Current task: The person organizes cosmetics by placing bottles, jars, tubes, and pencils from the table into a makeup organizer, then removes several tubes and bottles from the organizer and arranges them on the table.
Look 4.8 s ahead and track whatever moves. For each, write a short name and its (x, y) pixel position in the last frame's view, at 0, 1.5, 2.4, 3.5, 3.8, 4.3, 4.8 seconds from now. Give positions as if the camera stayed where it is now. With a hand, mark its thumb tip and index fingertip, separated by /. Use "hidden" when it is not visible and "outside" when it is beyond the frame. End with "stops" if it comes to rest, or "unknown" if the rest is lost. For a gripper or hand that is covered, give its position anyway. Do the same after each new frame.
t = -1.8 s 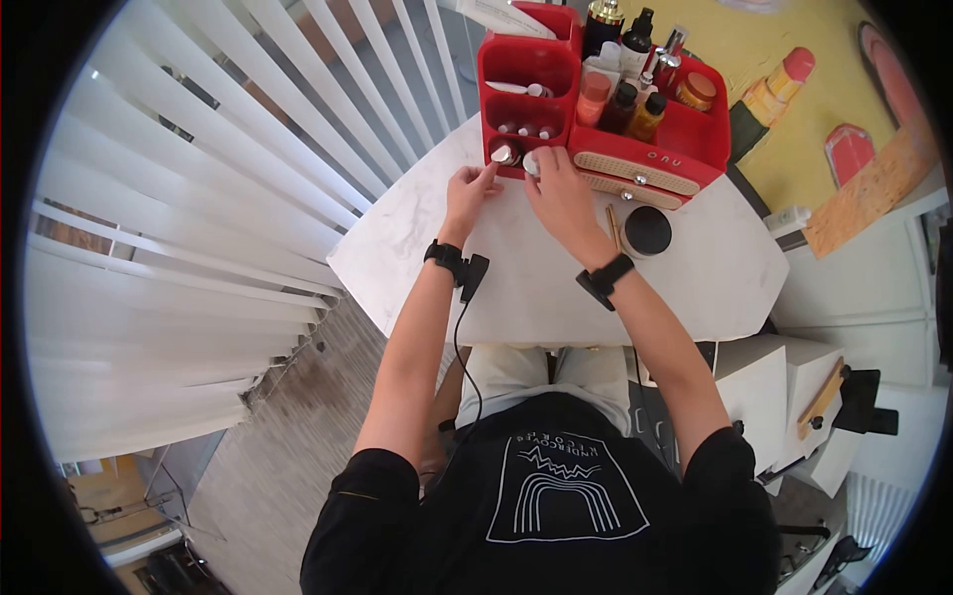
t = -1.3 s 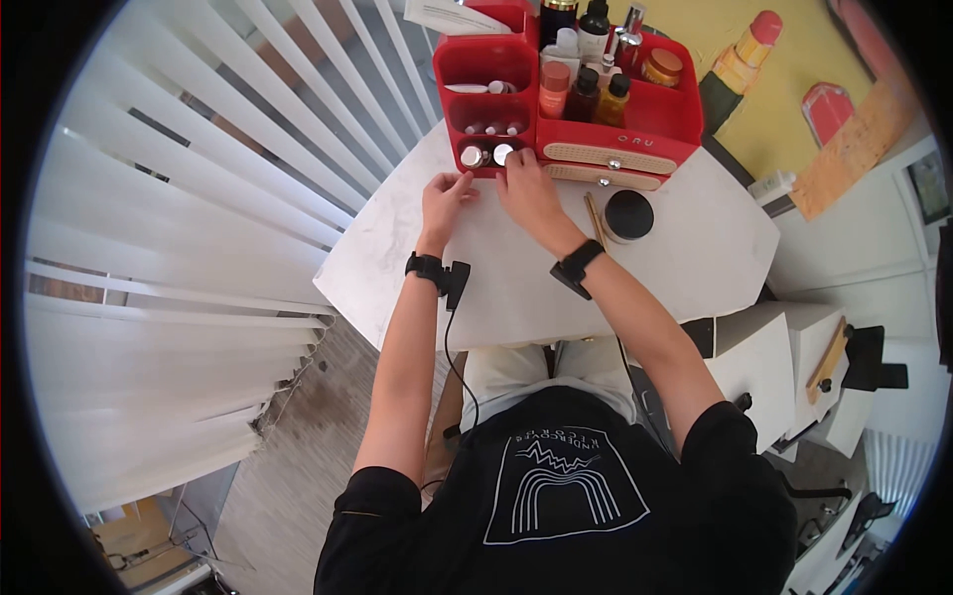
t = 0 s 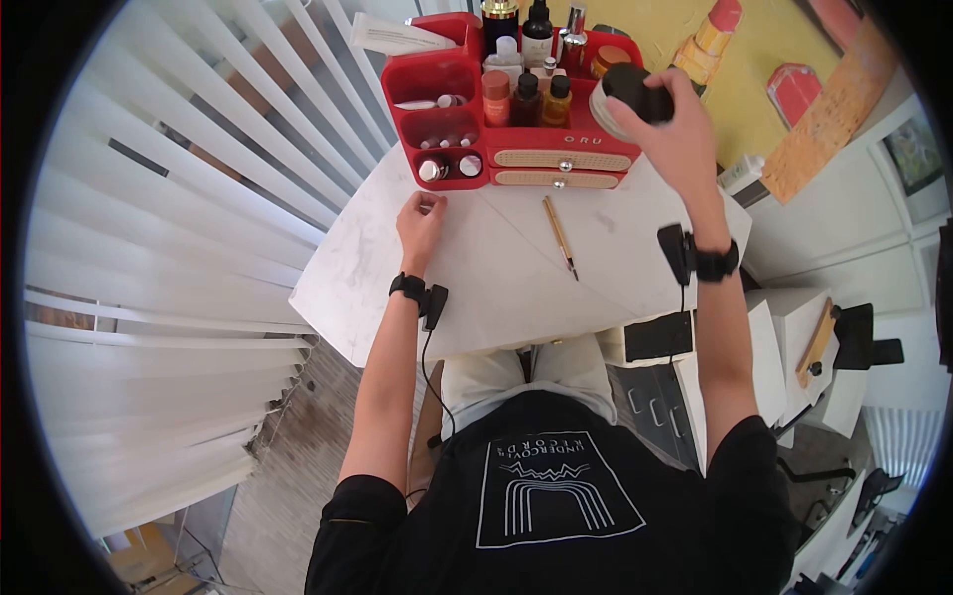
round jar with black lid: (630, 101) (605, 108) stops
thin gold makeup pencil: (561, 235) (561, 235) (564, 220) (487, 228) (490, 231) (559, 229) (607, 75)
thin gold makeup pencil: (557, 235) (557, 235) (557, 235) (552, 236) (545, 249) (560, 231) (608, 84)
left hand: (441, 200)/(438, 203) (441, 202)/(438, 206) (446, 221)/(441, 220) (490, 236)/(502, 234) (492, 233)/(504, 233) (538, 247)/(549, 250) (517, 241)/(519, 238)
right hand: (613, 110)/(651, 89) (599, 198)/(608, 204) (566, 238)/(574, 240) (562, 250)/(571, 248) (563, 253)/(569, 251) (558, 234)/(560, 222) (645, 92)/(642, 75)

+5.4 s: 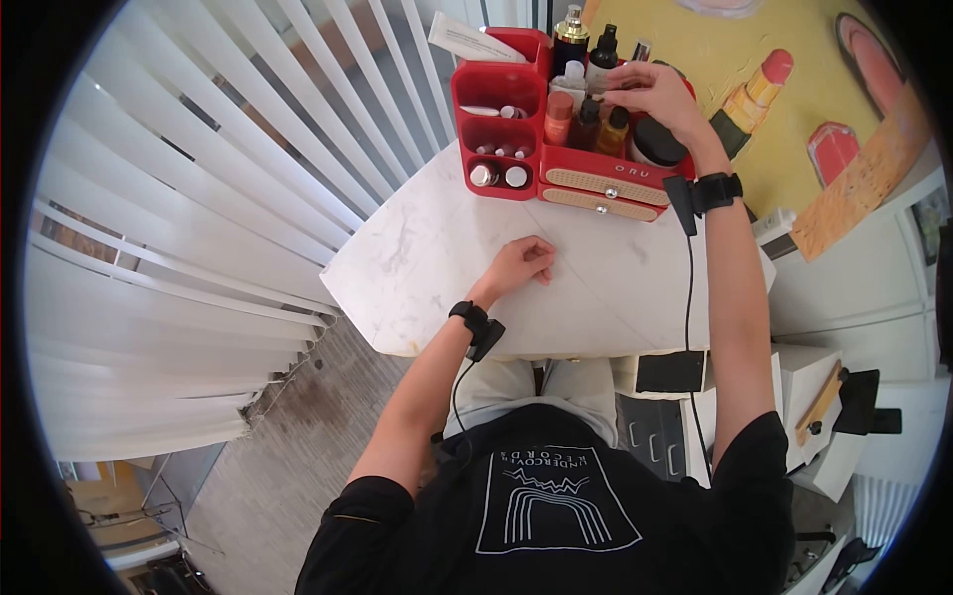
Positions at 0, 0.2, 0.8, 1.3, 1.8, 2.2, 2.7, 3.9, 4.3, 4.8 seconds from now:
large white tube: (474, 43) (474, 43) (474, 43) (474, 43) (477, 42) (480, 7) (567, 203) (576, 201) stops
small white tube: (481, 110) (481, 110) (481, 110) (481, 110) (481, 110) (481, 110) (481, 110) (481, 110) (485, 107) (531, 204)
left hand: (549, 258)/(551, 256) (549, 258)/(552, 256) (542, 245)/(548, 245) (518, 218)/(524, 222) (468, 30)/(448, 49) outside (566, 195)/(562, 179) (484, 116)/(480, 91) (472, 108)/(482, 99) (510, 200)/(521, 191)
right hand: (612, 95)/(607, 82) (618, 87)/(615, 78) (660, 218)/(654, 238) (647, 224)/(647, 242) stops

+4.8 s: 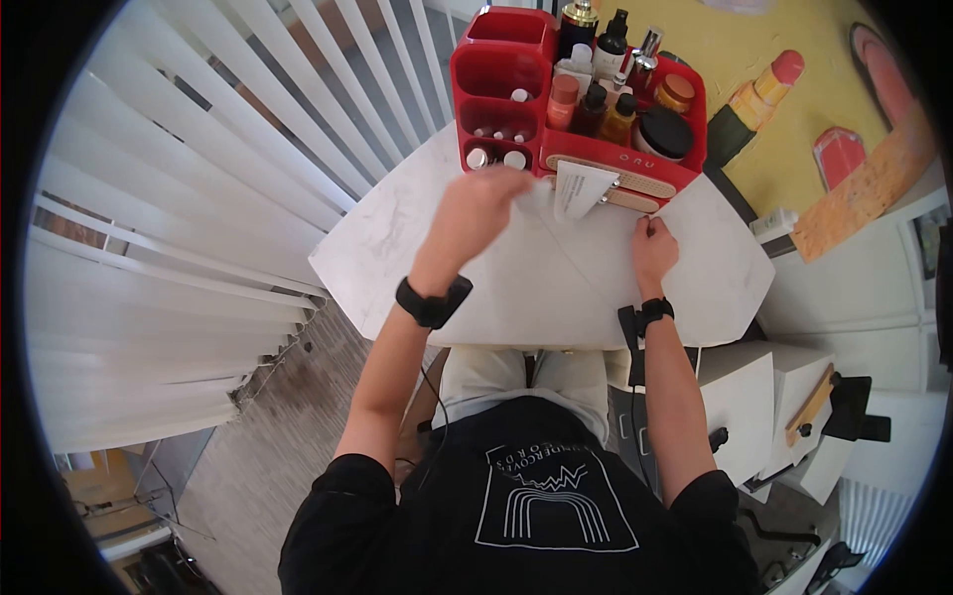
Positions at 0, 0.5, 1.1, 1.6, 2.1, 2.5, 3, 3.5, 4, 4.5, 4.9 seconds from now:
small white tube: (530, 190) (541, 228) (524, 229) (525, 225) (556, 217) stops
small white bottle: (520, 95) (520, 95) (506, 102) (491, 110) (596, 232) (584, 230) stops
small clear vial with white cap: (479, 132) (479, 132) (479, 132) (479, 132) (479, 132) (479, 132) (479, 132) (487, 160) (495, 191) (503, 223) (524, 255)
left hand: (508, 186)/(520, 177) (544, 241)/(542, 219) (519, 238)/(517, 219) (525, 237)/(517, 220) (552, 233)/(541, 221) (552, 236)/(550, 219) (540, 224)/(543, 203) (486, 131)/(484, 130) (488, 122)/(478, 119) (501, 213)/(504, 201) (527, 265)/(533, 247)
right hand: (644, 215)/(645, 230) (618, 153)/(618, 172) (503, 114)/(501, 109) (521, 112)/(518, 96) (587, 239)/(597, 220) (575, 250)/(593, 220) (590, 235)/(604, 219) (652, 213)/(641, 229) (651, 217)/(643, 232) (659, 194)/(650, 207) (471, 148)/(483, 135)

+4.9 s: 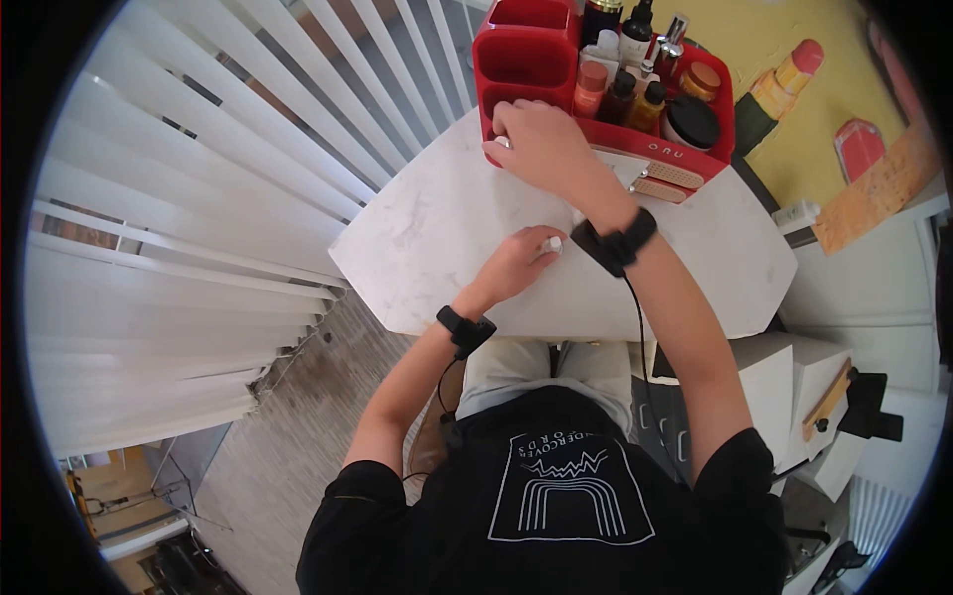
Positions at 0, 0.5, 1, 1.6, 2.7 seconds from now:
small clear vial with white cap: (551, 245) (557, 247) (562, 245) (566, 235) (572, 233)
small yellow vial with white cap: (514, 117) (502, 110) (488, 103) (591, 248) (592, 237)
left hand: (555, 255)/(560, 237) (560, 260)/(562, 239) (564, 259)/(560, 237) (575, 251)/(563, 225) (536, 137)/(541, 124)
right hand: (497, 136)/(509, 123) (506, 141)/(504, 127) (512, 110)/(504, 103) (598, 249)/(597, 236) (676, 211)/(671, 230)

